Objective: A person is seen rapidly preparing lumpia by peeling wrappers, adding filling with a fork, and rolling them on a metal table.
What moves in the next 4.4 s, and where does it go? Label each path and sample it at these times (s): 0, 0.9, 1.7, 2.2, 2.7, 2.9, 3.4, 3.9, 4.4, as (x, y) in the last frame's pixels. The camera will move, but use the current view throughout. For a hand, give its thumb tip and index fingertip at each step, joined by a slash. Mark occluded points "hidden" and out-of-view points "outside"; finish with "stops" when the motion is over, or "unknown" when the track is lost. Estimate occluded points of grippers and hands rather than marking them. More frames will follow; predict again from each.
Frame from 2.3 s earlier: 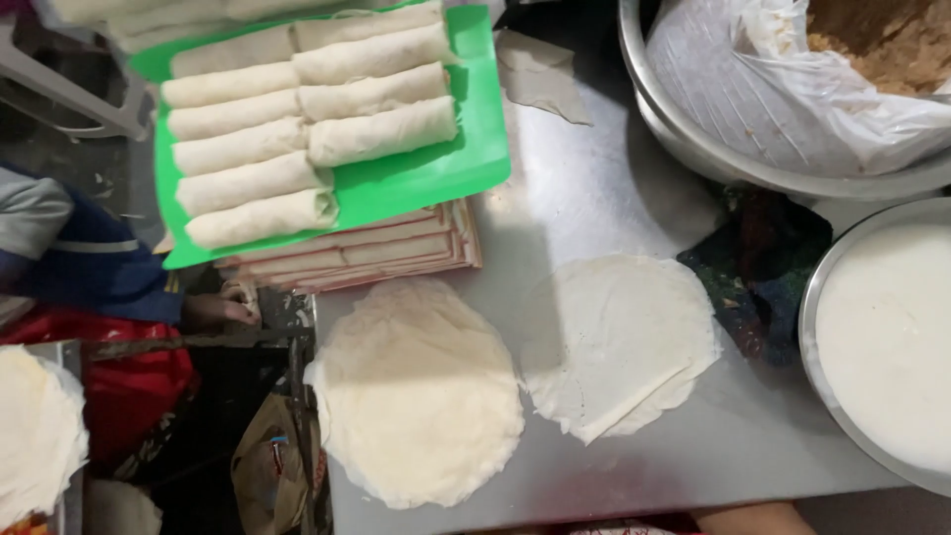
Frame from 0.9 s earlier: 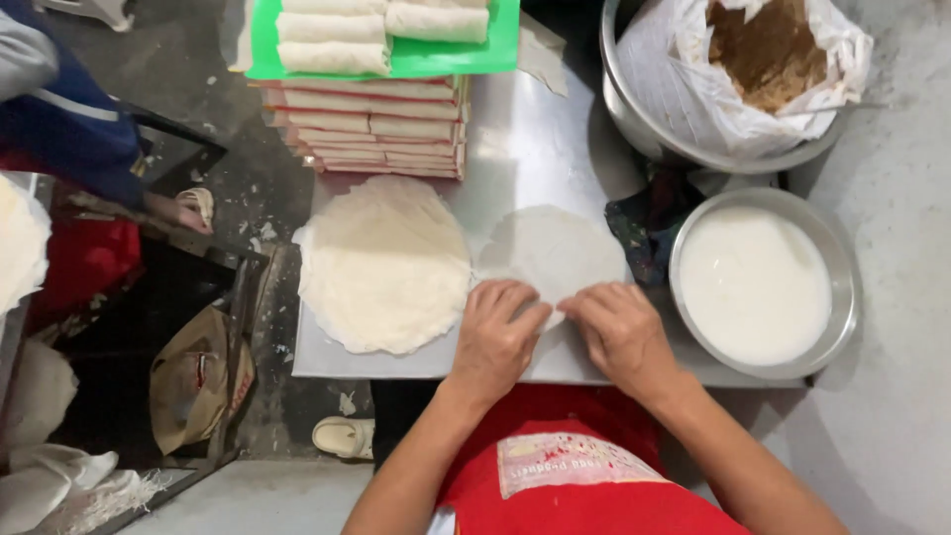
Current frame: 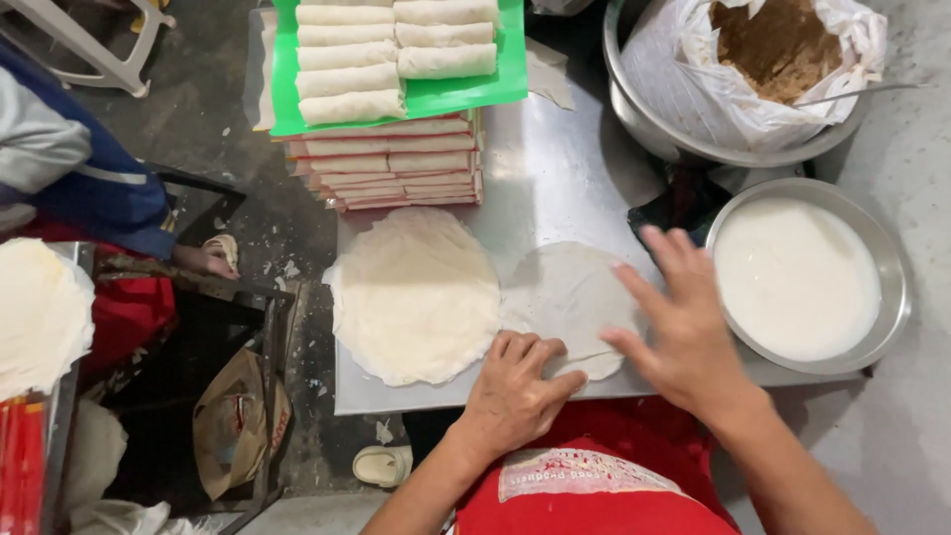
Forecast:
metal fork: (840, 95) (840, 95) (846, 83) (849, 78) (681, 289) (634, 341) (633, 335) (643, 321) (746, 174)
dollop of brown filling: hidden hidden hidden (792, 85) (624, 281) (582, 335) (582, 337) stops
left hand: (572, 376)/(581, 374) (577, 373)/(570, 376) (583, 373)/(574, 379) (580, 374)/(575, 380) (563, 357)/(571, 369) (570, 340)/(569, 343) (566, 374)/(564, 368) (569, 372)/(560, 372) (569, 376)/(561, 377)
right hand: (607, 331)/(619, 265) (595, 272)/(603, 241) (909, 33)/(917, 68) (887, 68)/(882, 70) (733, 311)/(696, 295) (671, 362)/(622, 337) (674, 356)/(630, 333) (693, 339)/(649, 324) (803, 210)/(762, 175)

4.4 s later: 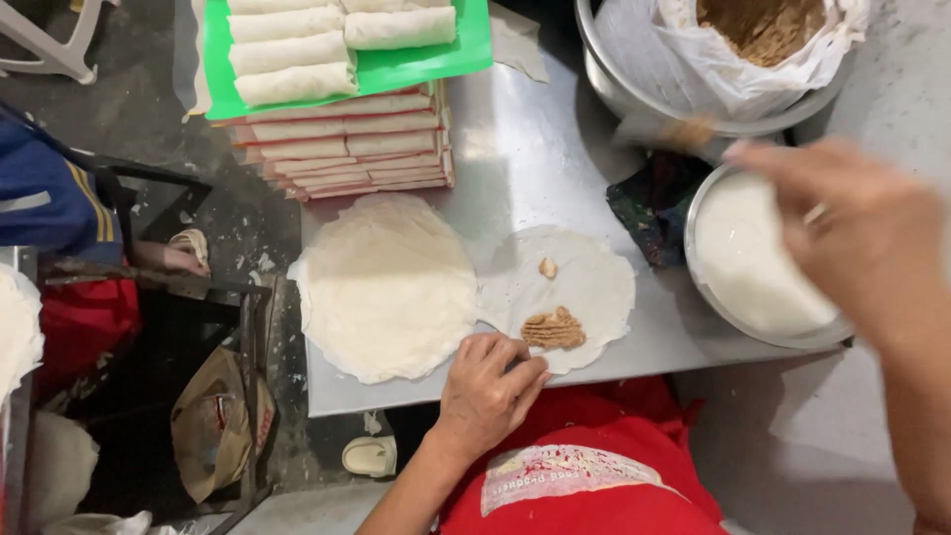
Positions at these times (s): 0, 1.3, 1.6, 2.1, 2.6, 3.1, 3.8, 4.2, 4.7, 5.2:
thin round lumpia wrapper: (556, 297) (558, 300) (565, 283) (551, 275) (554, 293) (563, 286) (535, 282) (543, 280) stops
metal fork: (721, 146) (829, 70) stops
left hand: (545, 365)/(537, 367) (547, 367)/(537, 369) (546, 310)/(541, 313) (544, 297)/(550, 284) (541, 328)/(544, 328) (555, 314)/(575, 303) (483, 324)/(496, 324) (537, 323)/(546, 320) (532, 306)/(533, 309) (532, 301)/(527, 298)
right hand: (779, 182)/(737, 146) (681, 103)/(657, 105) (788, 13)/(800, 9) (563, 313)/(557, 300) (566, 325)/(560, 326) (615, 325)/(605, 309) (560, 319)/(529, 316) (566, 312)/(548, 315) (551, 310)/(553, 315) (556, 297)/(553, 300)

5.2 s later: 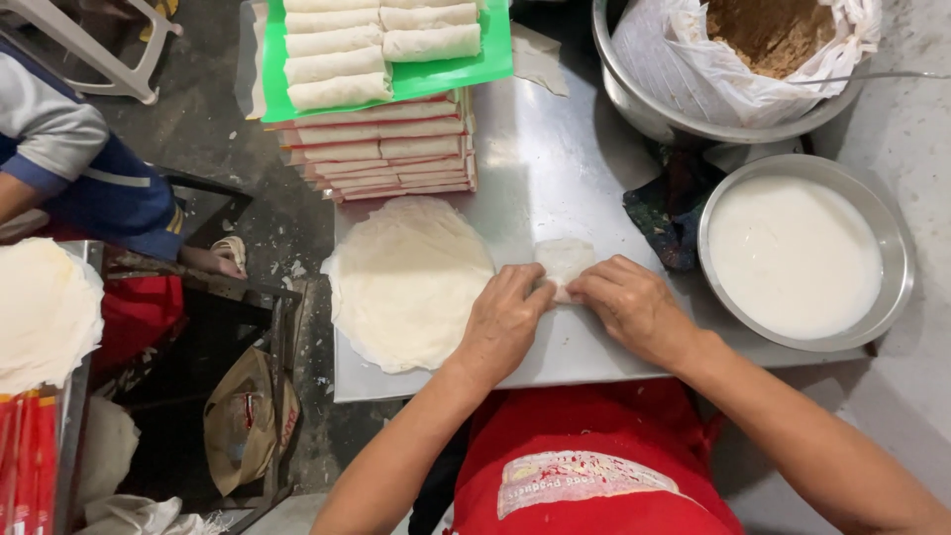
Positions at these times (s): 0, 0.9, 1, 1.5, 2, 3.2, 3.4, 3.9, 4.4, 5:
thin round lumpia wrapper: (563, 275) (561, 268) (560, 266) (560, 256) (563, 247) (438, 64) (425, 65) (434, 61) stops
left hand: (550, 298)/(545, 295) (547, 274)/(545, 277) (545, 282)/(542, 279) (537, 260)/(537, 263) (536, 258)/(543, 239) (373, 113)/(375, 91) (366, 114)/(373, 93) (325, 248)/(320, 223) (354, 332)/(344, 328) (384, 309)/(364, 301)
right hand: (573, 293)/(571, 296) (573, 270)/(571, 272) (575, 266)/(573, 269) (585, 260)/(574, 258) (583, 254)/(573, 242) (459, 55)/(457, 38) (448, 55)/(447, 46) (443, 275)/(441, 275) (426, 350)/(425, 333) (449, 341)/(455, 340)

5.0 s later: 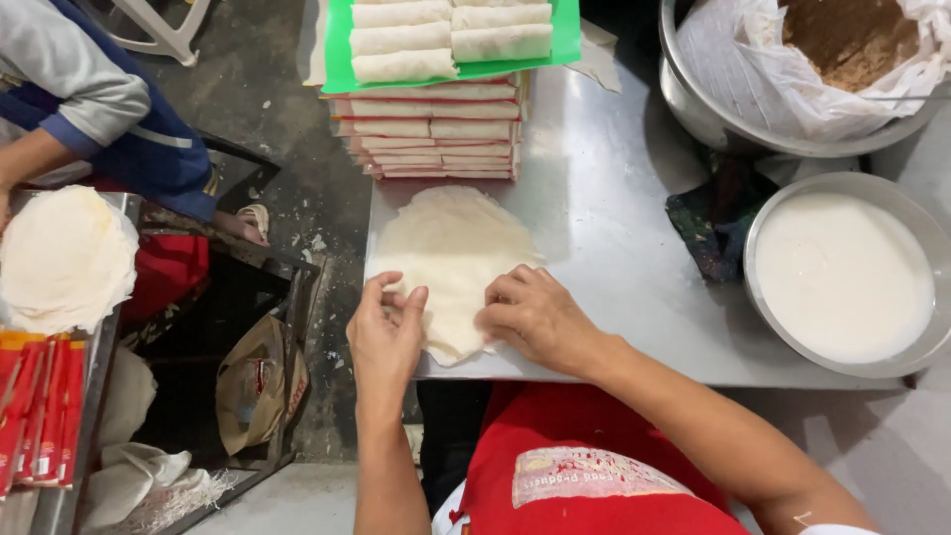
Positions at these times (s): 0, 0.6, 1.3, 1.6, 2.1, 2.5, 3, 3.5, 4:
thin round lumpia wrapper: (455, 275) (609, 301) (592, 283) (622, 303) (603, 302) (604, 304) (618, 310) stops
left hand: (420, 289)/(399, 280) (527, 298)/(503, 254) (526, 299)/(512, 281) (637, 385)/(615, 352) (605, 372)/(597, 362) (612, 372)/(595, 366) (605, 366)/(598, 371) (606, 363)/(600, 367) (607, 372)/(598, 375)
right hand: (482, 328)/(487, 328) (594, 247)/(579, 239) (754, 311)/(786, 268) (737, 301)/(747, 264) (573, 309)/(588, 245) (601, 307)/(617, 250) (629, 316)/(641, 262) (602, 313)/(617, 259) (946, 103)/(932, 130)

